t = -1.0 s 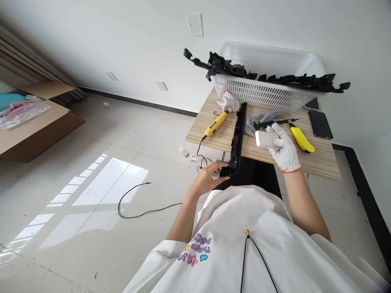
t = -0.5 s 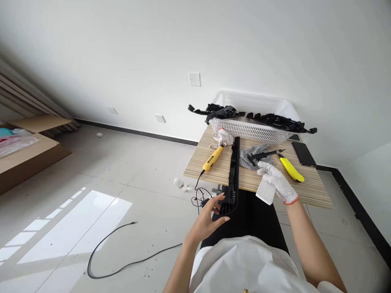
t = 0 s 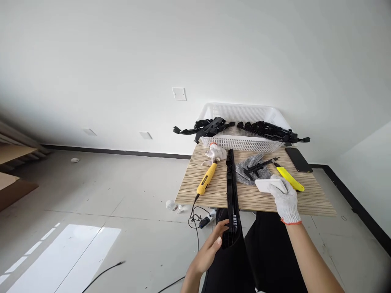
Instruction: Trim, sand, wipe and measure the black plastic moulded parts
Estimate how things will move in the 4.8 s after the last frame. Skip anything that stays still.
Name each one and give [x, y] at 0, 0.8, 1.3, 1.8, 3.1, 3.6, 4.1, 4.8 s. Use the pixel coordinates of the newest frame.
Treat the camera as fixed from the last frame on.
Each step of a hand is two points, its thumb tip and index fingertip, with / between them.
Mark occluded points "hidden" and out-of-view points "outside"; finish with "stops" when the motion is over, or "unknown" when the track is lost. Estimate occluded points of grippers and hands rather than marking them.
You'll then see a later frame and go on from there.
long black plastic moulded part: [232, 198] [235, 197] [247, 194] [245, 192] [245, 192] [247, 195] [254, 192] [255, 192]
white and grey sanding block: [269, 186] [262, 183] [265, 200] hidden hidden [263, 194] [264, 194] [266, 192]
left hand: [220, 236]/[228, 221] [235, 217]/[247, 218] [252, 213]/[265, 223] [251, 212]/[264, 222] [253, 208]/[260, 219] [255, 208]/[256, 218] [265, 205]/[262, 210] [260, 199]/[257, 208]
right hand: [268, 184]/[272, 178] [258, 187]/[257, 184] [264, 193]/[258, 179] unknown

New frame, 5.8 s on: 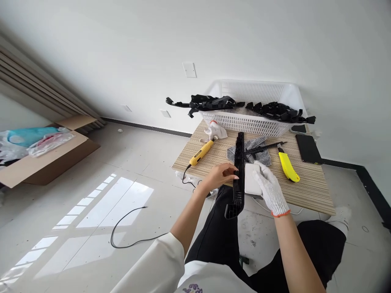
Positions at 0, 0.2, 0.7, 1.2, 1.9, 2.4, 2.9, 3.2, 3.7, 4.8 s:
white and grey sanding block: [254, 179] [252, 177] [252, 175] [252, 174] [257, 174] [256, 177] [252, 178] [255, 173] [256, 171] [256, 176]

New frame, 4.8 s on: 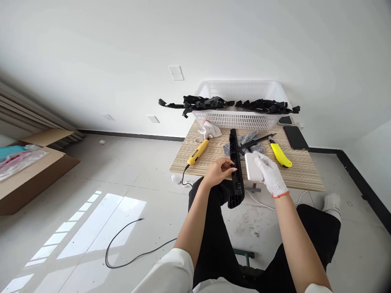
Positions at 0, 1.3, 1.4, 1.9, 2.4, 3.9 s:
white and grey sanding block: [254, 166] [253, 158] [254, 157] [254, 154] [251, 160] [251, 161]
left hand: [237, 169]/[233, 165] [238, 169]/[234, 165] [238, 169]/[234, 165] [238, 169]/[234, 165] [237, 169]/[235, 164] [240, 227]/[240, 250]
right hand: [254, 158]/[252, 153] [249, 162]/[250, 161] [250, 162]/[252, 163] [256, 159]/[253, 150] [253, 157]/[249, 154] [251, 160]/[250, 157]

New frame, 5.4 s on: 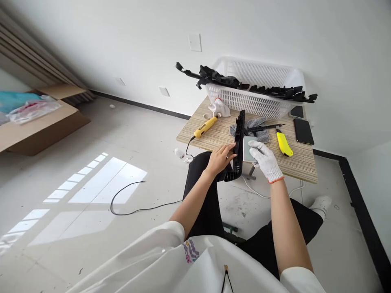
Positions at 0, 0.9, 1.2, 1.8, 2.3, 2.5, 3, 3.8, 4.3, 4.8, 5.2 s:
white and grey sanding block: [251, 149] [251, 152] [251, 152] [248, 153] [253, 151] [255, 149] [252, 151] [246, 158] [249, 152] [254, 148] [251, 151]
right hand: [252, 150]/[250, 145] [251, 152]/[248, 147] [251, 151]/[249, 147] [250, 153]/[246, 149] [254, 150]/[252, 145] [255, 149]/[253, 144] [253, 151]/[251, 146] [249, 156]/[245, 152] [251, 153]/[248, 148] stops

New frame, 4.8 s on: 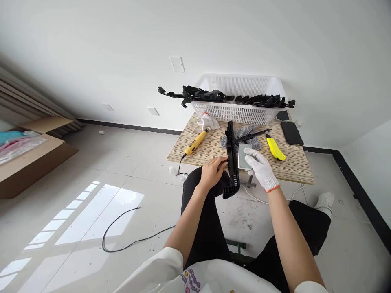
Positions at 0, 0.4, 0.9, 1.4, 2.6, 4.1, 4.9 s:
white and grey sanding block: [246, 156] [243, 159] [246, 156] [243, 161] [245, 157] [251, 149] [238, 147]
left hand: [225, 163]/[228, 159] [226, 163]/[228, 159] [224, 162]/[228, 159] [226, 163]/[228, 159] [220, 153]/[225, 149] [229, 148]/[228, 146] [231, 152]/[232, 150]
right hand: [244, 160]/[241, 155] [243, 160]/[240, 155] [246, 158]/[242, 153] [244, 160]/[241, 156] [245, 157]/[243, 153] [249, 151]/[247, 147] [240, 145]/[239, 140]

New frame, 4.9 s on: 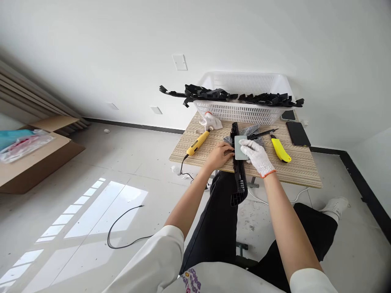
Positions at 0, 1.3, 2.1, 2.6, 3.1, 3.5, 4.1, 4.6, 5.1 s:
white and grey sanding block: [242, 147] [243, 139] [249, 131] [251, 139] [249, 138] [247, 138] [246, 141] [249, 137] [252, 130]
left hand: [234, 153]/[235, 151] [231, 136]/[234, 131] stops
right hand: [244, 146]/[242, 140] [244, 138]/[245, 128] [242, 142]/[248, 126] [254, 131]/[259, 142] unknown

